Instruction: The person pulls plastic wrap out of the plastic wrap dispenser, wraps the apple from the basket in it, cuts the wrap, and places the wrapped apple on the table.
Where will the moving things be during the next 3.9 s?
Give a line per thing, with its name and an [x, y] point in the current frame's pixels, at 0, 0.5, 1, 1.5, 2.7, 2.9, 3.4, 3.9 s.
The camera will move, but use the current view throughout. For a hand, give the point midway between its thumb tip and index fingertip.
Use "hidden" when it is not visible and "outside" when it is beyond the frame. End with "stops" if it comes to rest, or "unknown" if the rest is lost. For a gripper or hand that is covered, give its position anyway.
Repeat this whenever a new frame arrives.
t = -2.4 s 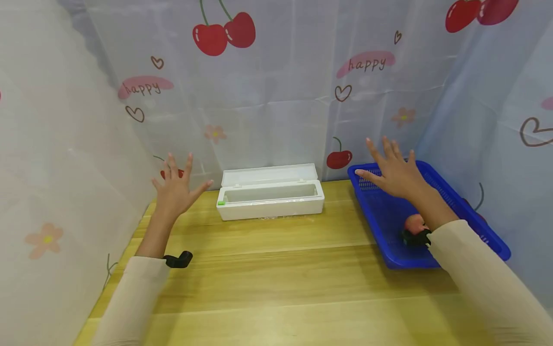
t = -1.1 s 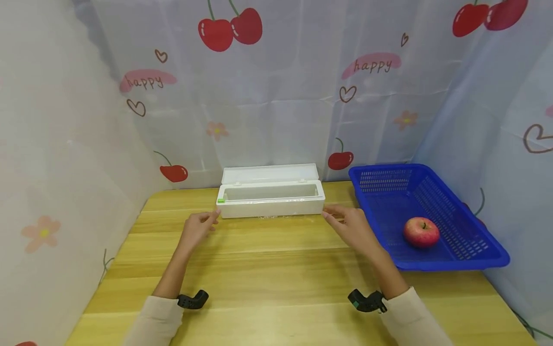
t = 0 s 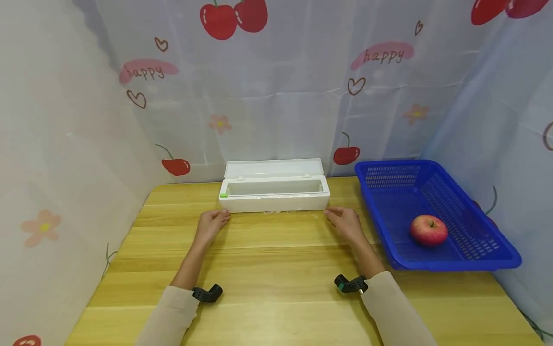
left hand: [229, 210] [239, 210] [242, 211] [244, 211] [239, 213] stops

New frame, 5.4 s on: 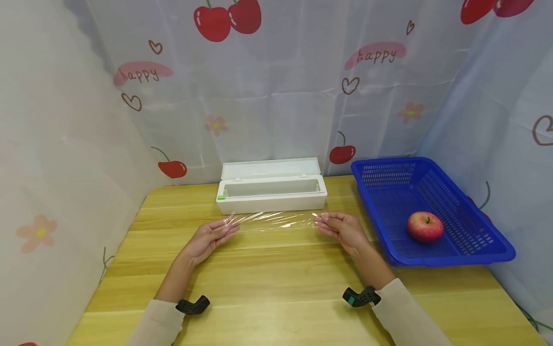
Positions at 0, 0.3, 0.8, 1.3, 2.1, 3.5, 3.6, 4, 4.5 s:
left hand: [232, 224] [231, 225] [230, 226] [230, 227] [226, 226] [222, 229] [222, 229] [221, 231] [219, 233]
right hand: [323, 217] [324, 218] [326, 219] [327, 221] [330, 221] [337, 227] [337, 226] [339, 229] [341, 231]

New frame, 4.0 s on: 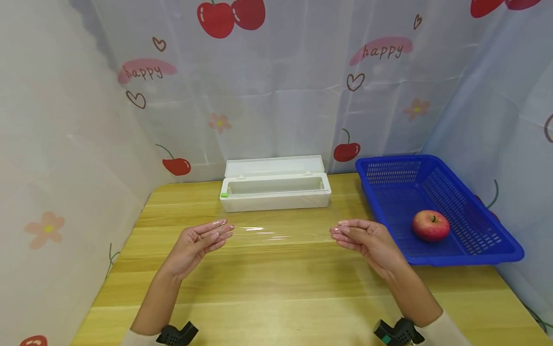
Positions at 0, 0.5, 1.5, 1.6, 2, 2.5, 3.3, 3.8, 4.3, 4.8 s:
clear plastic wrap sheet: [280, 220] [280, 222] [281, 227] [281, 227] [282, 228] [281, 232] [281, 238] [280, 242] stops
left hand: [224, 229] [222, 231] [221, 242] [220, 242] [219, 246] [223, 258] [224, 268] [226, 279] [229, 284] [231, 285]
right hand: [343, 228] [345, 230] [351, 240] [352, 241] [352, 243] [352, 252] [349, 263] [344, 270] [344, 278] [342, 277]

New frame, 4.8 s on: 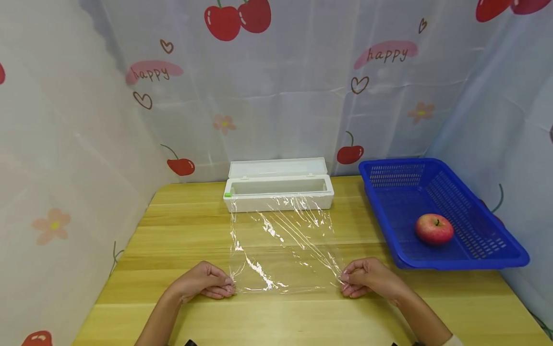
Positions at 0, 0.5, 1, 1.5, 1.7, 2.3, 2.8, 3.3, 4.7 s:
left hand: [234, 285] [233, 283] [226, 269] [232, 256] [233, 257] [236, 263] stops
right hand: [344, 279] [343, 280] [348, 275] [358, 261] [363, 257] [414, 228] [443, 214] [447, 214] [437, 225]

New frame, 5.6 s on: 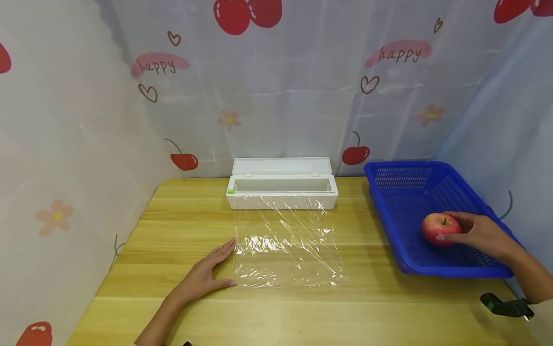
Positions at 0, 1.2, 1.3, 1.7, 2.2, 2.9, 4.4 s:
red apple: [442, 229] [439, 213] [437, 212] [421, 214] [400, 219] [358, 225] [300, 224]
right hand: [445, 225] [443, 208] [441, 207] [428, 209] [406, 215] [362, 221] [302, 222]

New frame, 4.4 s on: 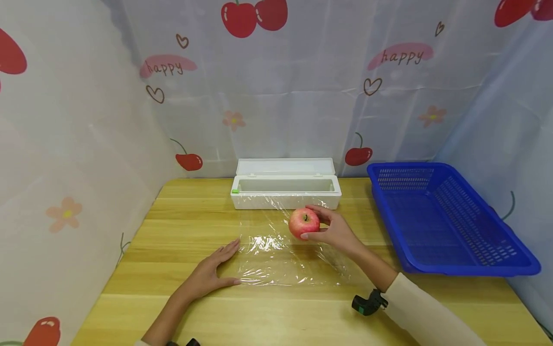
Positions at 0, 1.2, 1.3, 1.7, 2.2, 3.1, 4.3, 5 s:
red apple: [304, 223] [292, 231] stops
left hand: [242, 262] [242, 262] [242, 263] [243, 263] [243, 262] [244, 265] [245, 270] [244, 273]
right hand: [306, 221] [292, 228] [292, 229] [292, 230] [293, 230] [339, 256] [342, 272] [342, 267]

